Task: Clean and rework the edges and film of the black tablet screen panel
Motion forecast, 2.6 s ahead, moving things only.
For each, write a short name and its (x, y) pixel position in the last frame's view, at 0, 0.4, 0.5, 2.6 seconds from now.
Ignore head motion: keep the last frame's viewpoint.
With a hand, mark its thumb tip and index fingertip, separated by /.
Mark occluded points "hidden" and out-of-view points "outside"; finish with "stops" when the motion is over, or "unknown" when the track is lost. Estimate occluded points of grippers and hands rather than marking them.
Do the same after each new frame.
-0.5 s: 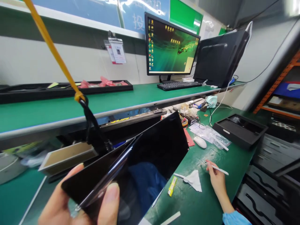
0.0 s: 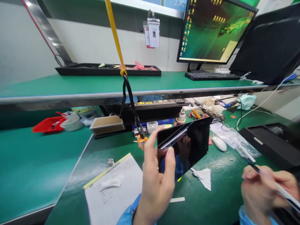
black tablet screen panel: (184, 149) (190, 149) (190, 150) (170, 165)
slim utility knife: (274, 186) (223, 162) (211, 157) hidden
left hand: (169, 145)/(162, 126) (176, 146)/(171, 131) (176, 145)/(171, 132) (158, 155)/(162, 134)

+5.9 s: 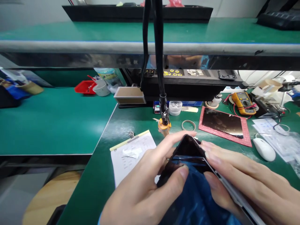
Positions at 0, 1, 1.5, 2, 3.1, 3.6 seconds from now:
black tablet screen panel: (195, 191) (196, 192) (196, 192) (197, 192) (208, 198) (202, 188)
slim utility knife: (227, 184) hidden hidden (233, 188) hidden hidden
left hand: (192, 162)/(190, 132) (185, 170)/(193, 132) (186, 171)/(194, 133) (191, 166)/(196, 133) (187, 187)/(216, 156) (187, 183)/(206, 150)

